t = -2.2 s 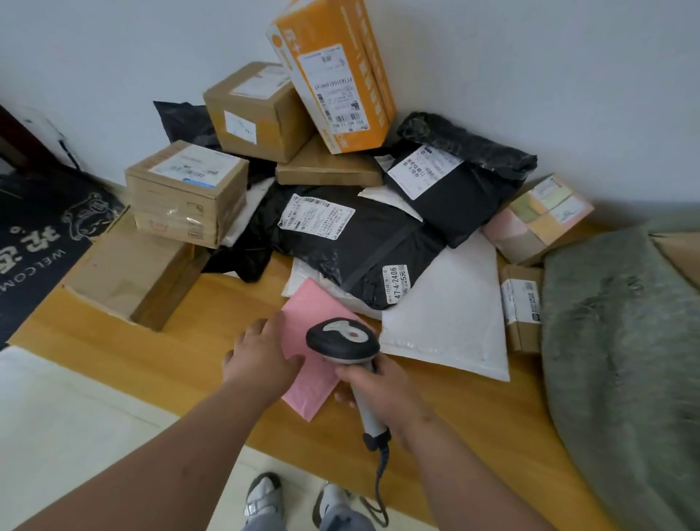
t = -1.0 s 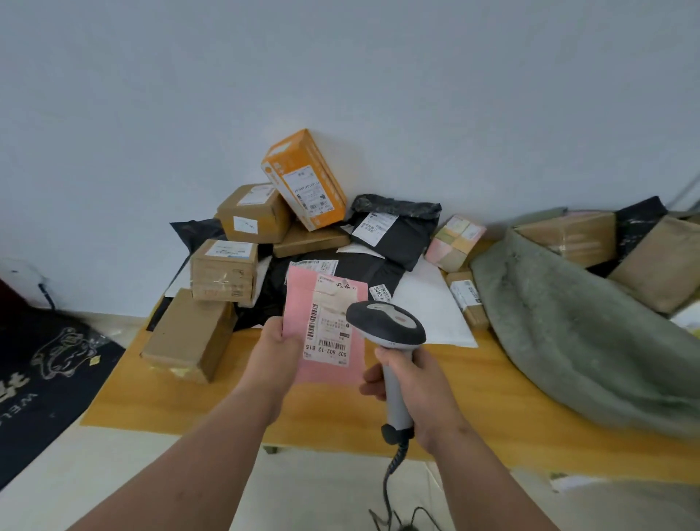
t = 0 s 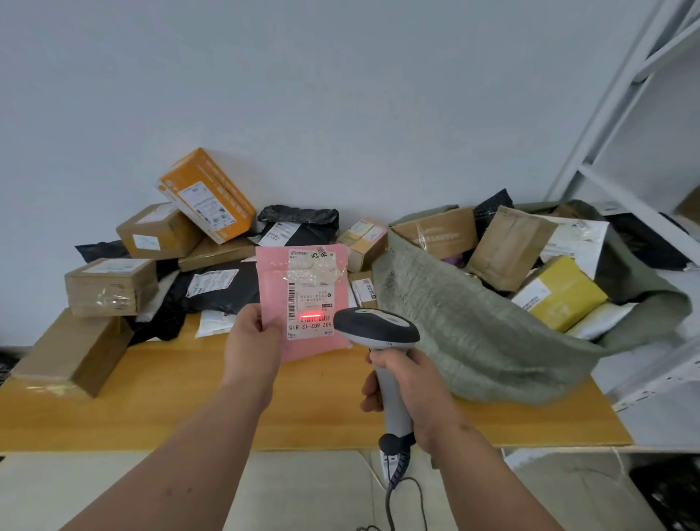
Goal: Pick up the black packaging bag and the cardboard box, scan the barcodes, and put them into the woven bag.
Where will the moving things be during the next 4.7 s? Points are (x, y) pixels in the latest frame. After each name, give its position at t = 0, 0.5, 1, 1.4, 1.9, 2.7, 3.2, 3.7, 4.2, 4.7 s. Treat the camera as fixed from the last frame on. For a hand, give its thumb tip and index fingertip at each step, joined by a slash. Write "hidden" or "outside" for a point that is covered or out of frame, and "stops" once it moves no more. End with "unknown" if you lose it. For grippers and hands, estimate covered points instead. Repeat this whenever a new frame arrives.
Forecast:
handheld barcode scanner: (384, 350) (391, 349) (383, 322) (422, 322) (517, 287) (536, 272) (414, 272) (256, 290) (202, 269) (134, 260)
pink padded mailer: (304, 301) (318, 297) (320, 271) (359, 244) (463, 187) (484, 232) (480, 236) stops
cardboard box with blue-and-white label: (112, 287) (112, 287) (112, 287) (112, 287) (112, 287) (112, 287) (112, 287) (112, 287) (116, 284) (141, 298)
left hand: (273, 318)/(281, 311) (291, 309)/(297, 304) (294, 276)/(297, 273) (331, 251)/(336, 250) (444, 203)/(450, 198) (465, 245)/(462, 238) (339, 249)/(338, 246) (164, 286)/(158, 281) (101, 274)/(89, 269) (72, 254)/(80, 277)
right hand: (369, 357)/(365, 361) (379, 354)/(376, 359) (371, 325)/(367, 329) (408, 323)/(405, 326) (504, 286)/(499, 287) (522, 268)/(515, 273) (400, 274)/(397, 279) (241, 295)/(244, 303) (189, 273)/(192, 279) (121, 259)/(126, 256)

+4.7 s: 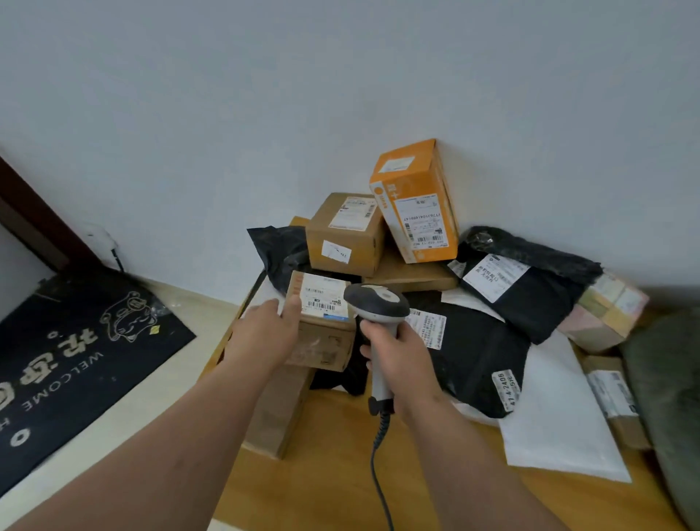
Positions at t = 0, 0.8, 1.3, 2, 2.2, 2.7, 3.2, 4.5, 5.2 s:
handheld barcode scanner: (378, 324) (490, 369) (696, 465) outside outside outside outside outside outside
cardboard box with blue-and-white label: (319, 320) (407, 312) (496, 343) (514, 338) (501, 339) (487, 342) (523, 348) outside outside
left hand: (296, 290)/(285, 307) (400, 343)/(381, 315) (545, 435)/(472, 346) (578, 447)/(509, 355) (554, 448)/(489, 355) (528, 453)/(466, 358) (595, 470)/(524, 370) outside outside
right hand: (362, 318)/(368, 315) (468, 357)/(476, 344) (670, 446)/(673, 442) outside (687, 523)/(657, 509) outside/(631, 526) outside outside outside

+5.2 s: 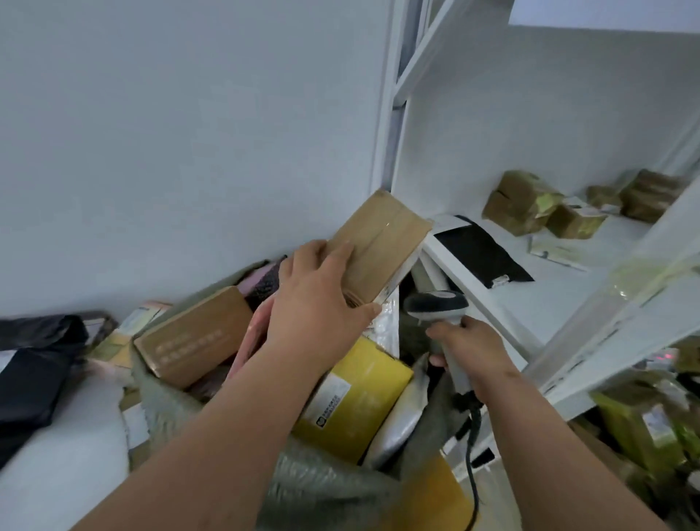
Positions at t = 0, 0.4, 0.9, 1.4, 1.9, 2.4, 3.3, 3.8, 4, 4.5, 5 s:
handheld barcode scanner: (441, 320) (447, 292) (486, 202) (423, 273) (376, 268) (327, 273) (312, 256) (343, 125) (349, 173) (369, 127) (385, 213)
cardboard box with blue-and-white label: (372, 250) (358, 258) (393, 265) (383, 302) stops
green woven sack: (317, 460) (317, 460) (376, 402) (346, 430) (300, 425) (285, 428) (291, 404) (247, 337) (262, 355) (296, 360) (298, 384)
left hand: (379, 298)/(349, 232) (384, 303)/(351, 246) (421, 300)/(407, 262) (339, 240)/(344, 231) (190, 259)/(200, 251) (137, 309)/(127, 321) (168, 251)/(176, 264) (97, 33)/(141, 61) (128, 143)/(146, 148) (136, 184)/(142, 183) (169, 243)/(176, 257)
right hand: (427, 327)/(432, 327) (433, 296)/(434, 295) (466, 205)/(471, 205) (412, 265)/(420, 279) (366, 264)/(371, 278) (311, 272)/(321, 287) (300, 258)/(304, 272) (321, 131)/(334, 133) (331, 175)/(340, 180) (347, 134)/(361, 155) (364, 210)/(378, 223)

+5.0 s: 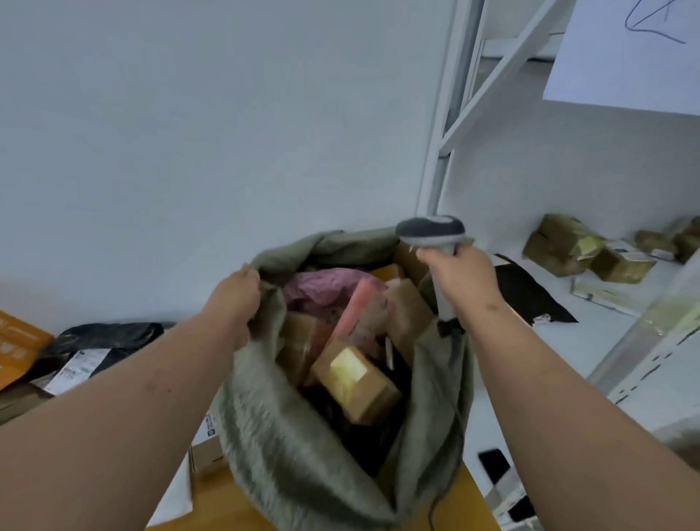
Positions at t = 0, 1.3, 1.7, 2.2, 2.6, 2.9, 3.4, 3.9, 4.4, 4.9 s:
handheld barcode scanner: (435, 249) (287, 337) (62, 401) (84, 447) (174, 447) (176, 456) (186, 459) (148, 470) (121, 481) (142, 469)
small flat cardboard box: (206, 440) (206, 440) (206, 440) (206, 440) (206, 440) (206, 440) (207, 422) (199, 443) (137, 443) (88, 434)
green woven sack: (345, 400) (367, 389) stops
left hand: (253, 265)/(253, 277) (182, 335)/(160, 313) outside outside (80, 420)/(84, 405) (137, 414)/(145, 399) (175, 415)/(196, 397) (144, 443)/(155, 436) (81, 449)/(87, 434) (38, 466)/(38, 456)
right hand: (417, 245)/(429, 256) (266, 340)/(274, 352) (31, 414)/(52, 423) (35, 460)/(76, 462) (156, 454)/(169, 454) (153, 456)/(185, 430) (169, 467)/(193, 459) (128, 480)/(149, 453) (102, 494)/(126, 451) (122, 478)/(122, 474)

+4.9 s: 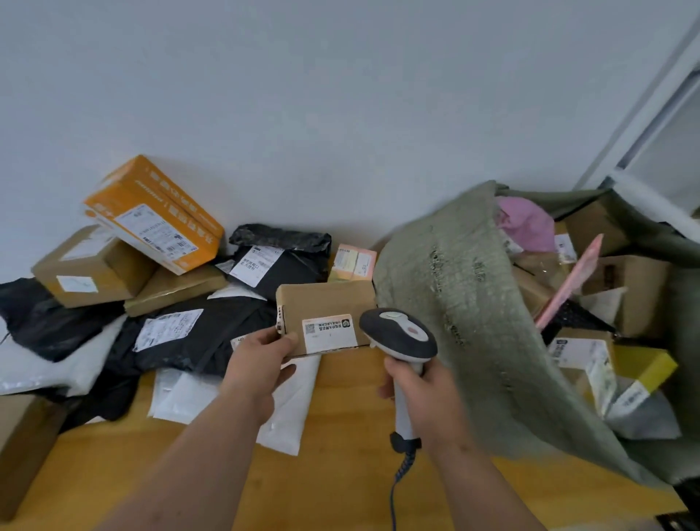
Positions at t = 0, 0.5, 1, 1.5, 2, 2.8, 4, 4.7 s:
handheld barcode scanner: (401, 355) (431, 358) (398, 342) (371, 340) (351, 371) (352, 374) (667, 299) (375, 322)
small flat cardboard box: (326, 317) (326, 336) (335, 353) (308, 355) (287, 349) (299, 337) (520, 242) (527, 247)
left hand: (293, 336)/(292, 328) (301, 346)/(278, 327) (321, 378)/(320, 371) (275, 376)/(274, 361) (253, 343)/(247, 343) (260, 341)/(259, 335) (541, 267)/(567, 227) (276, 330)/(261, 308)
right hand: (385, 359)/(383, 356) (411, 356)/(419, 346) (378, 338)/(385, 327) (355, 336)/(361, 322) (338, 381)/(336, 384) (340, 392)/(341, 399) (639, 298)/(638, 291) (361, 332)/(365, 338)

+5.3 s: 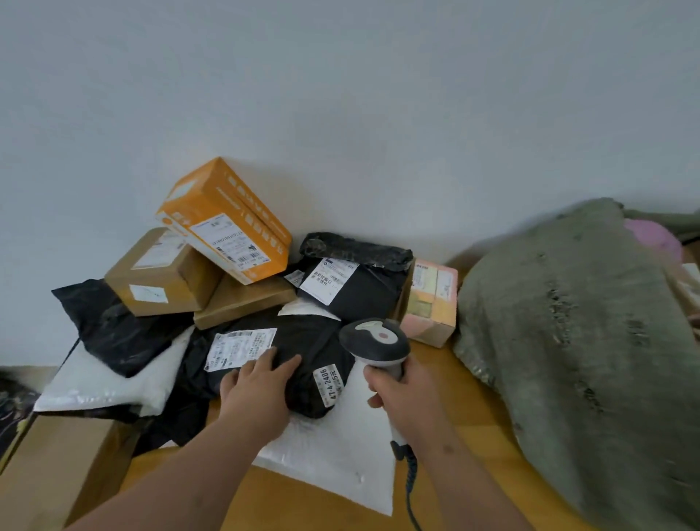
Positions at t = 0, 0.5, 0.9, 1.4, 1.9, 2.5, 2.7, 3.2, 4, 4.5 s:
handheld barcode scanner: (380, 360) (422, 361) (505, 384) (572, 426) (559, 415) (433, 439) (410, 449) (378, 450) (445, 446) (521, 445)
black plastic mailer with two white labels: (273, 356) (288, 339) (371, 284) (392, 360) (322, 364) (309, 405) (307, 402) (314, 382) (345, 377) (363, 346)
left hand: (286, 393)/(299, 345) (311, 326)/(326, 313) (358, 289)/(367, 287) (357, 323)/(377, 325) (361, 405)/(389, 386) (268, 438)/(237, 446) (250, 424)/(233, 427) (250, 377)/(265, 369) (293, 360)/(310, 340) (350, 316)/(381, 309)
right hand: (368, 366)/(370, 362) (407, 366)/(407, 363) (485, 390)/(485, 392) (548, 429)/(545, 424) (529, 410)/(534, 433) (413, 444)/(416, 442) (392, 457)/(394, 451) (363, 463)/(362, 449) (427, 463)/(423, 451) (503, 466)/(496, 458)

